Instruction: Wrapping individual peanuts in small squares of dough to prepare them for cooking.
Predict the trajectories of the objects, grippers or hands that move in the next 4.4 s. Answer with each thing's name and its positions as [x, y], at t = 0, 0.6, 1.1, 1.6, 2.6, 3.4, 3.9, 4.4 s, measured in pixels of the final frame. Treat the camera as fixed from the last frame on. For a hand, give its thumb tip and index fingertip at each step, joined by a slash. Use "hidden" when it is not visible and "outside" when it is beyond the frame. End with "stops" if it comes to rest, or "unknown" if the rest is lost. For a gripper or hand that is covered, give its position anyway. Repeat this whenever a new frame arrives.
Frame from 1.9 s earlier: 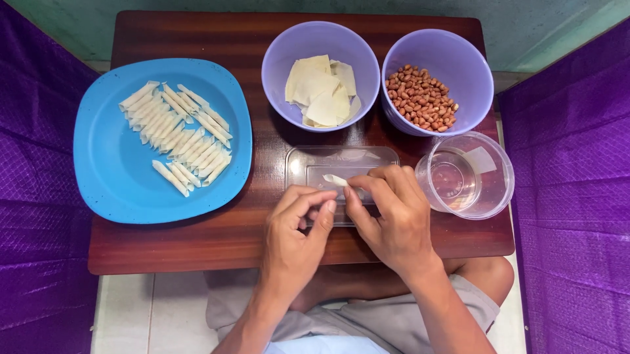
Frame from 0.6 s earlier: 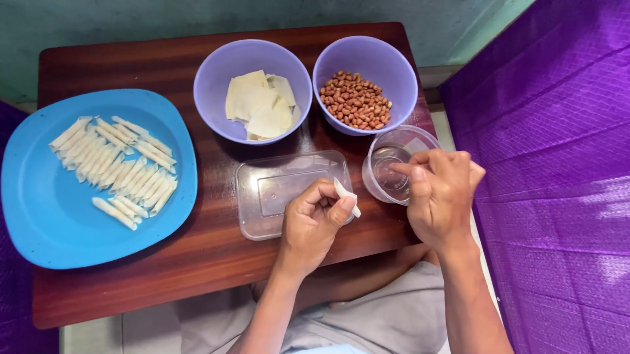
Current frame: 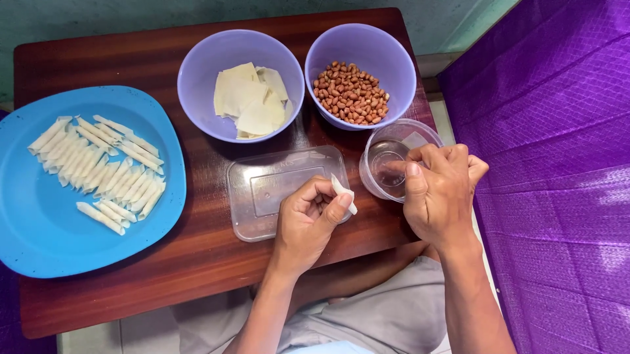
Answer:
rolled dough wrap: [343, 193] [344, 193] [343, 192] [344, 195] [344, 199] [306, 213] [201, 237] [25, 238]
left hand: [352, 196]/[349, 203] [353, 196]/[349, 203] [352, 197]/[348, 202] [352, 200]/[349, 206] [347, 211]/[346, 210] [316, 235]/[299, 224] [179, 277]/[152, 246] outside
right hand: [412, 165]/[387, 172] [413, 164]/[391, 175] [420, 168]/[389, 169] [385, 231]/[363, 201] [374, 218]/[370, 184] [329, 235]/[339, 173] [202, 247]/[194, 176] [32, 249]/outside

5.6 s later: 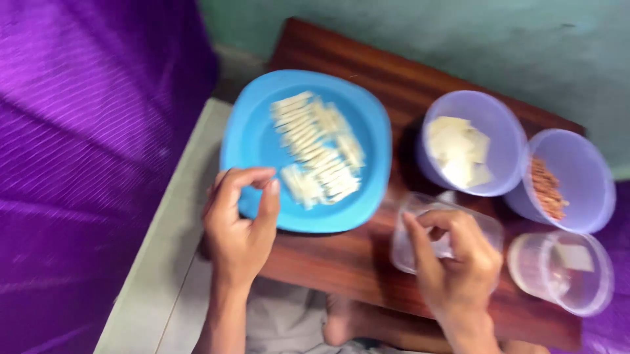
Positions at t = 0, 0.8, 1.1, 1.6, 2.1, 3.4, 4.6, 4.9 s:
thin dough square wrapper: hidden [459, 161] [467, 174] [501, 174] [515, 167] [522, 166] [514, 186] [484, 251]
pale dough square: hidden hidden [443, 174] [466, 171] [473, 163] [467, 169] [464, 164] [474, 154]
left hand: [276, 187]/[270, 176] [448, 176]/[447, 169] [462, 172]/[460, 168] [514, 161]/[506, 160] [527, 167]/[537, 160] [536, 157]/[530, 154] [541, 175]/[548, 157] [557, 172]/[553, 161]
right hand: [410, 222]/[421, 224] [581, 164]/[594, 136] [580, 171]/[585, 146] [528, 174]/[550, 144] [525, 173]/[556, 144] [531, 172]/[546, 153] [536, 183]/[547, 164] [508, 252]/[507, 236]

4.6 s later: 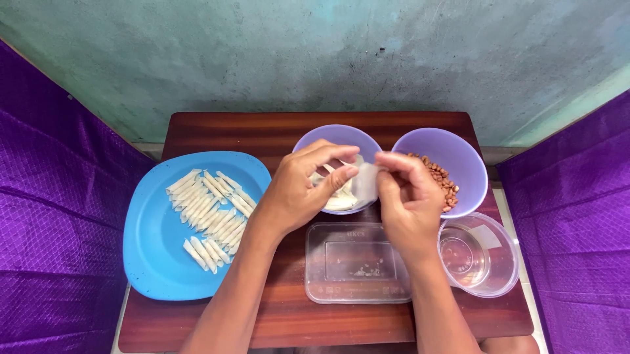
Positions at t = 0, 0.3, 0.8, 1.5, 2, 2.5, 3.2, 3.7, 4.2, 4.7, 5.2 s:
thin dough square wrapper: [366, 181] [374, 245] [367, 253] [381, 252] [381, 252] [381, 252] [381, 252] [381, 252] [378, 248] stops
pale dough square: [328, 174] [329, 164] [336, 161] [344, 158] stops
reddish-brown peanut: hidden hidden hidden hidden hidden hidden [430, 167] [408, 211] [383, 260] [375, 263] hidden
left hand: [354, 170]/[361, 152] [359, 165]/[360, 156] [400, 202]/[399, 196] [407, 202]/[422, 192] [408, 199]/[418, 193] [403, 197]/[416, 195] [412, 200]/[419, 192] [403, 249]/[411, 237] [369, 267]/[370, 263] stops
right hand: [378, 173]/[376, 155] [391, 239]/[385, 225] [374, 267]/[372, 253] [485, 204]/[477, 198] [420, 196]/[413, 175] [462, 162]/[446, 158] [444, 172]/[434, 163] [461, 268]/[442, 240] [392, 266]/[384, 262] [387, 269]/[381, 267] [385, 262]/[379, 260]

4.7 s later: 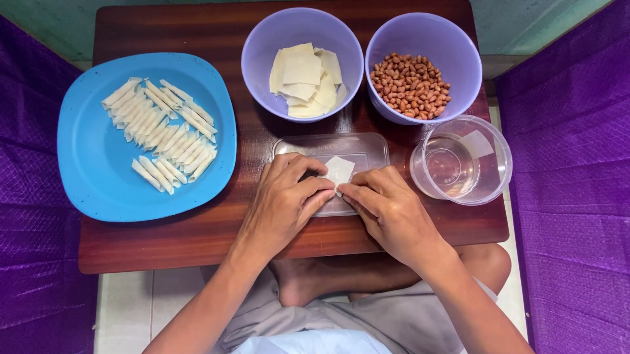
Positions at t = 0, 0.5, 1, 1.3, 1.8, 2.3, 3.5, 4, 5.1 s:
right hand: [350, 195]/[344, 194] [347, 188]/[341, 187] [341, 193]/[338, 185] [343, 188]/[341, 187] [342, 186]/[340, 188] [340, 188]/[338, 185] [343, 183]/[343, 183] stops

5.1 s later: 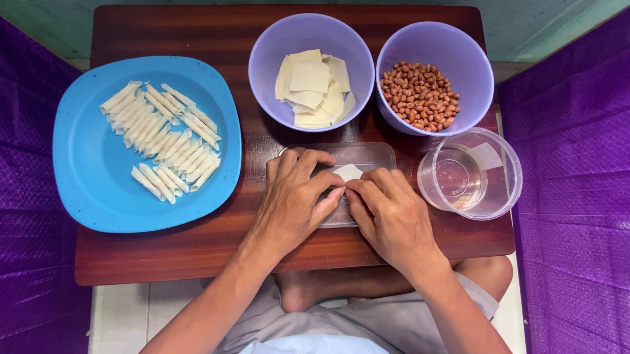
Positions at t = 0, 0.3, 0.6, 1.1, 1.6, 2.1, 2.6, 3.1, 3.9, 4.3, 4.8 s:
thin dough square wrapper: [348, 174] [349, 174] [348, 175] [350, 175] [352, 175] [352, 174] [351, 174] [340, 179] [343, 200] [347, 197] [382, 177]
left hand: [340, 192]/[340, 188] [342, 193]/[340, 190] [342, 192]/[340, 190] [344, 191]/[342, 187] [343, 191]/[343, 184] [343, 187]/[344, 180] [342, 187]/[342, 181] [329, 200]/[335, 194] [344, 212]/[353, 213] [344, 209]/[351, 214] [382, 188]/[380, 187]
right hand: [350, 189]/[349, 190] [351, 191]/[351, 191] [351, 189]/[352, 190] [354, 188]/[353, 187] [355, 186]/[353, 185] [352, 185]/[353, 183] [353, 188]/[352, 185] [351, 184]/[351, 185] [366, 219]/[365, 202] [391, 219]/[391, 202] [472, 124]/[458, 120]

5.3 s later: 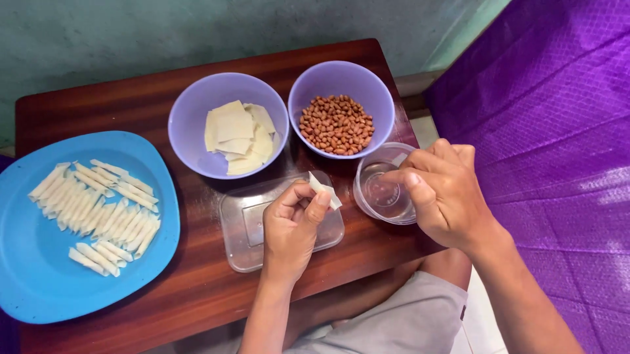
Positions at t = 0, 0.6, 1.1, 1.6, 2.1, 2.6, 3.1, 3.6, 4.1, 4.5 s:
thin dough square wrapper: [325, 191] [327, 204] [331, 203] [332, 203] [333, 204] [335, 204] [338, 221] [329, 225] [297, 240] [193, 265]
left hand: [327, 199]/[326, 202] [334, 215]/[329, 211] [333, 212]/[333, 211] [337, 210]/[335, 215] [338, 209]/[336, 214] [335, 213]/[335, 215] [340, 231]/[339, 229] [336, 236]/[331, 235] [318, 256]/[300, 247] [207, 283]/[177, 268]
right hand: [411, 177]/[381, 182] [402, 183]/[380, 188] [400, 184]/[389, 194] [397, 185]/[409, 207] [398, 184]/[408, 208] [401, 218]/[377, 214] [380, 253]/[350, 223] [361, 252]/[356, 209] [326, 261]/[327, 208] [207, 267]/[196, 206]

